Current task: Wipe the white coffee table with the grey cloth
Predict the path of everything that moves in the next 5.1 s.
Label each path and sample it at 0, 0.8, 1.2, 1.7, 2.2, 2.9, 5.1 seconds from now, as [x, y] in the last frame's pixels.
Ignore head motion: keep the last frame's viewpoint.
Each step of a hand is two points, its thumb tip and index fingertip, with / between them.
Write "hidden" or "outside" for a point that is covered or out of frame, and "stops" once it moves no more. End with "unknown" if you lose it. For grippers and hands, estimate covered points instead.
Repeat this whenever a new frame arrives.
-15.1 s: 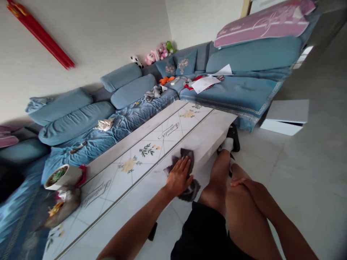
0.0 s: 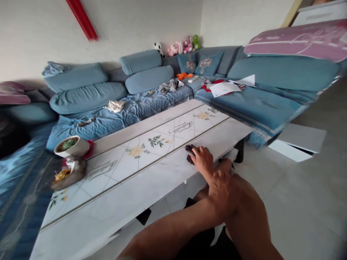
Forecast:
dark grey cloth: [192, 154] [190, 156] [131, 206] [149, 196] [164, 189] [109, 217] [108, 205]
left hand: [229, 184]/[226, 180] [228, 229]/[222, 223] [144, 230]/[152, 228] [154, 255]/[165, 247] [158, 257]/[169, 247] [133, 218]/[139, 207] [118, 198]/[123, 186]
right hand: [189, 154]/[191, 152] [187, 158]/[189, 156] [125, 214]/[127, 204] [147, 196]/[146, 190] [160, 190]/[159, 185] [116, 208]/[111, 205] [109, 209]/[101, 201]

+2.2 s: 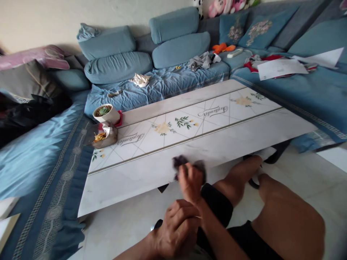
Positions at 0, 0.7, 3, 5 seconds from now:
dark grey cloth: [189, 170] [139, 181] [137, 170] [238, 140]
left hand: [192, 228]/[204, 224] [164, 188]/[170, 180] [149, 167]/[153, 158] [250, 156]/[255, 142]
right hand: [185, 169]/[184, 165] [145, 175]/[140, 171] [138, 174]/[132, 166] unknown

